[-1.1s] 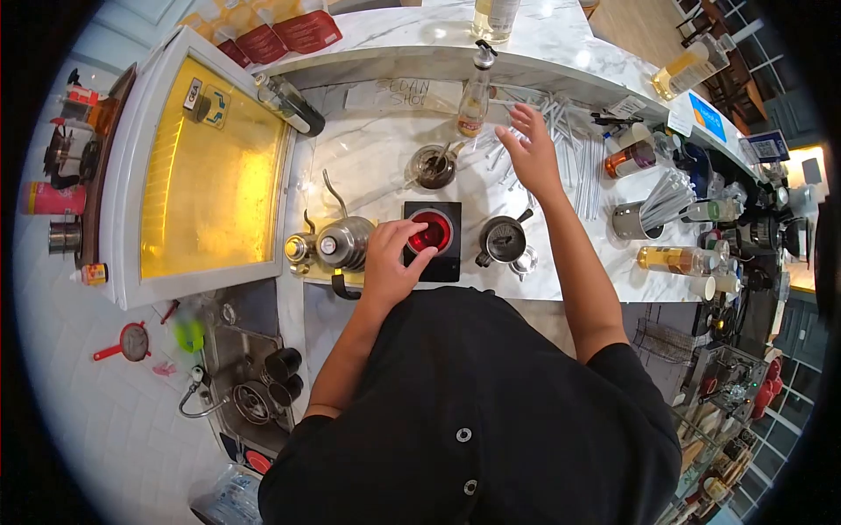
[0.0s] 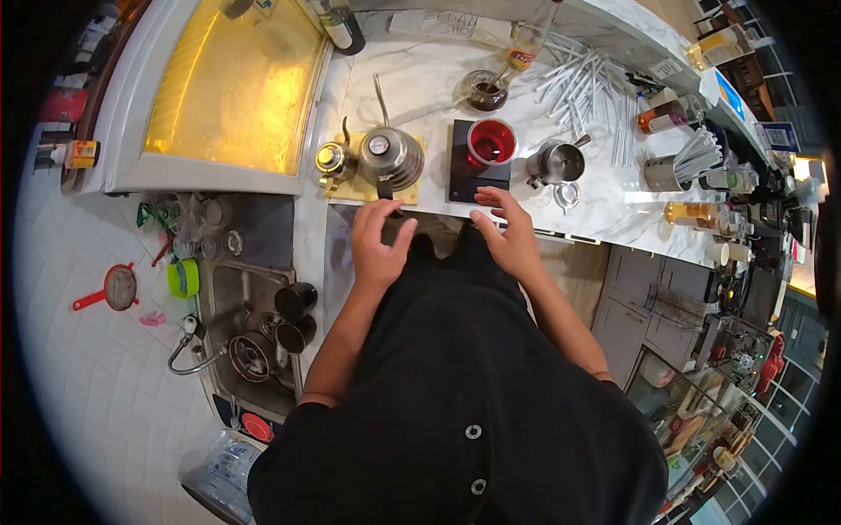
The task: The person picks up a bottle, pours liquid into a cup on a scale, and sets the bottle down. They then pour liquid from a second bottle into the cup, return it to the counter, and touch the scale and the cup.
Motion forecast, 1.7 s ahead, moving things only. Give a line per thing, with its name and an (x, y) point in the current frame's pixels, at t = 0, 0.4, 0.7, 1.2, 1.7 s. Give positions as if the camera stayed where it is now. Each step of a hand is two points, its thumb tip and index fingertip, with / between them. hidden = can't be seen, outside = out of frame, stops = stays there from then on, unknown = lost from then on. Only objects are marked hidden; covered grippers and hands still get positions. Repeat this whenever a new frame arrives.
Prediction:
left hand: (411, 218)/(399, 199) (395, 194)/(397, 189) (388, 188)/(397, 186) (379, 189)/(388, 185) (381, 198)/(385, 188)
right hand: (476, 211)/(481, 186) (458, 219)/(465, 196) (468, 222)/(477, 201) (467, 220)/(477, 198) (472, 224)/(483, 201)

